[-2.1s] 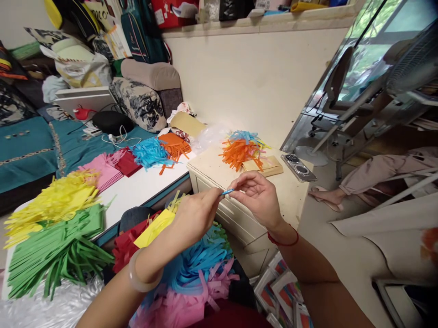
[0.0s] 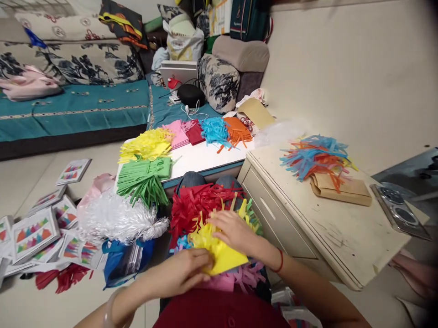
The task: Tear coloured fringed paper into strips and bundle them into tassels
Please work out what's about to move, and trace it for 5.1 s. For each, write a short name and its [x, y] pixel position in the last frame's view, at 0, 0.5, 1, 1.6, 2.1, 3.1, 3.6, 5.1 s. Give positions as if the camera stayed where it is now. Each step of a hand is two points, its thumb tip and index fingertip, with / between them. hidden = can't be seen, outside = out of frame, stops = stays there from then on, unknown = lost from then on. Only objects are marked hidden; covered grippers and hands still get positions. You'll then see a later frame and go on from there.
red fringed paper stack: [197, 205] [202, 206] [206, 199] [203, 187] [203, 192] [205, 202] [208, 194] [208, 194]
red fringed paper tassel: hidden hidden hidden hidden hidden [210, 181] [242, 132] [316, 226]
left hand: [205, 272]/[208, 272] [195, 196]/[192, 195] [197, 181]/[189, 183] [206, 168]/[198, 167] [207, 170]/[201, 171] [201, 191]/[211, 185] [231, 144]/[234, 130] [295, 225]/[295, 216]
right hand: [214, 234]/[208, 222] [212, 262]/[206, 237] [214, 265]/[208, 237] [199, 188]/[199, 176] [205, 184]/[204, 185] [219, 182]/[211, 179] [254, 123]/[245, 105] [347, 253]/[328, 239]

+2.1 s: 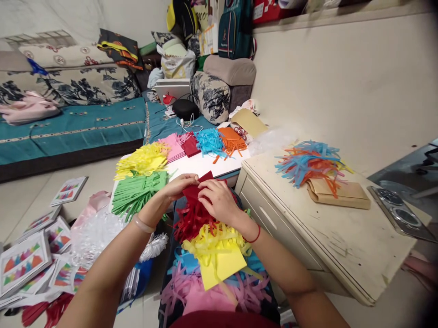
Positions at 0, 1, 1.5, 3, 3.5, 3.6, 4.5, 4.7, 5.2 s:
red fringed paper stack: [198, 206] [202, 216] [205, 206] stops
red fringed paper tassel: hidden [205, 193] [230, 147] [317, 234] [325, 232] [330, 232] [323, 231] [326, 232] [327, 229]
left hand: [201, 182]/[196, 183] [196, 204]/[206, 197] [220, 158]/[223, 144] [296, 234]/[295, 225] [318, 242]/[317, 244] [319, 232]/[312, 241] [311, 218]/[305, 219] [318, 222]/[316, 218] [326, 238]/[323, 236]
right hand: [200, 197]/[199, 198] [214, 193]/[206, 191] [241, 137]/[231, 121] [353, 263]/[331, 248] [353, 257]/[340, 252] [353, 243]/[348, 249] [343, 231]/[345, 240] [341, 231]/[344, 240] [342, 245]/[333, 230]

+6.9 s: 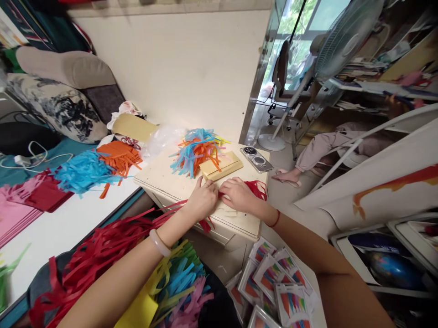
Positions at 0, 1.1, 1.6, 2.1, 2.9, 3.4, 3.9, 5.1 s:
red fringed paper tassel: [220, 194] [215, 194] [220, 192] [220, 193] [221, 193] [221, 194] [221, 202] [146, 220]
left hand: [214, 195]/[215, 196] [207, 197]/[213, 195] [214, 193]/[216, 196] [208, 195]/[210, 199] [209, 195]/[211, 197] [215, 196]/[214, 197] [215, 204]/[218, 200] [143, 191]/[156, 184]
right hand: [221, 197]/[222, 194] [231, 192]/[219, 192] [225, 196]/[221, 191] [232, 190]/[233, 193] [237, 190]/[228, 191] [228, 196]/[226, 195] [223, 204]/[228, 207] [143, 204]/[143, 199]

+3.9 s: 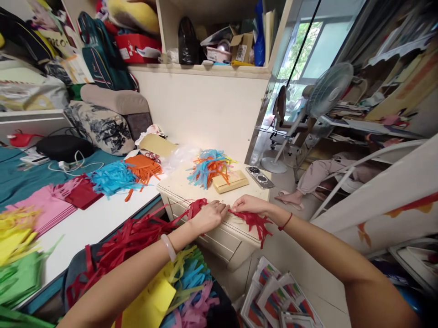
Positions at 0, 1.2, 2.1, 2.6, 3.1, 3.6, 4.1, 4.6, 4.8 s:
red fringed paper tassel: [229, 210] [186, 209] [187, 211] [176, 215] [165, 228] [164, 236] [183, 229] [193, 209] [200, 198]
left hand: [224, 212]/[227, 210] [182, 190]/[187, 187] [179, 183]/[185, 181] [151, 176]/[156, 180] [148, 179]/[156, 182] [150, 189]/[156, 199] [177, 206]/[178, 217] [184, 207]/[183, 209] [184, 204]/[185, 205]
right hand: [231, 212]/[235, 215] [182, 199]/[178, 197] [176, 198]/[181, 199] [160, 190]/[161, 191] [166, 166]/[169, 162] [156, 172]/[155, 170] [179, 203]/[179, 197] [183, 204]/[180, 203] [187, 192]/[187, 193]

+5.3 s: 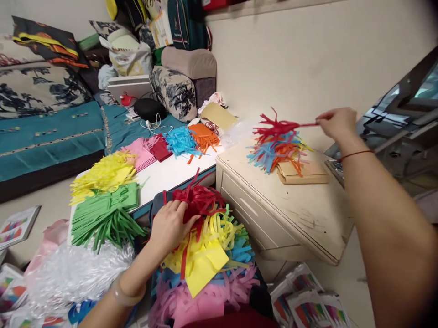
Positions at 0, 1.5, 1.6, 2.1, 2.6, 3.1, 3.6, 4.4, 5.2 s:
red fringed paper stack: [194, 202] [162, 233] [163, 237] [209, 212] stops
red fringed paper sheet: hidden [166, 209] [167, 212] [167, 220] [163, 180] [229, 122] [299, 111] [319, 229] [301, 213]
left hand: [192, 212]/[184, 213] [147, 209]/[155, 206] [152, 217]/[160, 209] [163, 225]/[163, 211] [149, 188]/[153, 185] [196, 121]/[216, 113] [264, 109]/[278, 106] [306, 236]/[311, 235] [300, 240]/[303, 221]

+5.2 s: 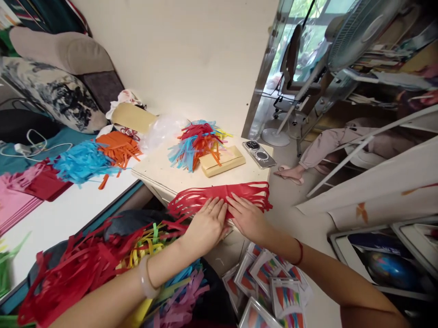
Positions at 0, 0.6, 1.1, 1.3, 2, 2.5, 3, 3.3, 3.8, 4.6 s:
red fringed paper sheet: [224, 197] [226, 198] [225, 194] [224, 193] [229, 193] [232, 192] [226, 191] [225, 189] [224, 189] [220, 187]
left hand: [226, 224]/[226, 205] [221, 214]/[223, 207] [211, 194]/[207, 202] [209, 193]/[204, 198] [216, 193]/[217, 185] [221, 204]/[225, 195] [222, 198]/[220, 199] [211, 195]/[211, 195] [206, 186]/[201, 191] [216, 187]/[215, 191]
right hand: [232, 215]/[224, 205] [247, 218]/[239, 195] [242, 189]/[250, 199] [239, 189]/[247, 194] [238, 188]/[245, 192] [244, 185]/[248, 184] [229, 196]/[227, 196] [241, 191]/[239, 193] [241, 184]/[244, 190] [224, 190]/[226, 190]

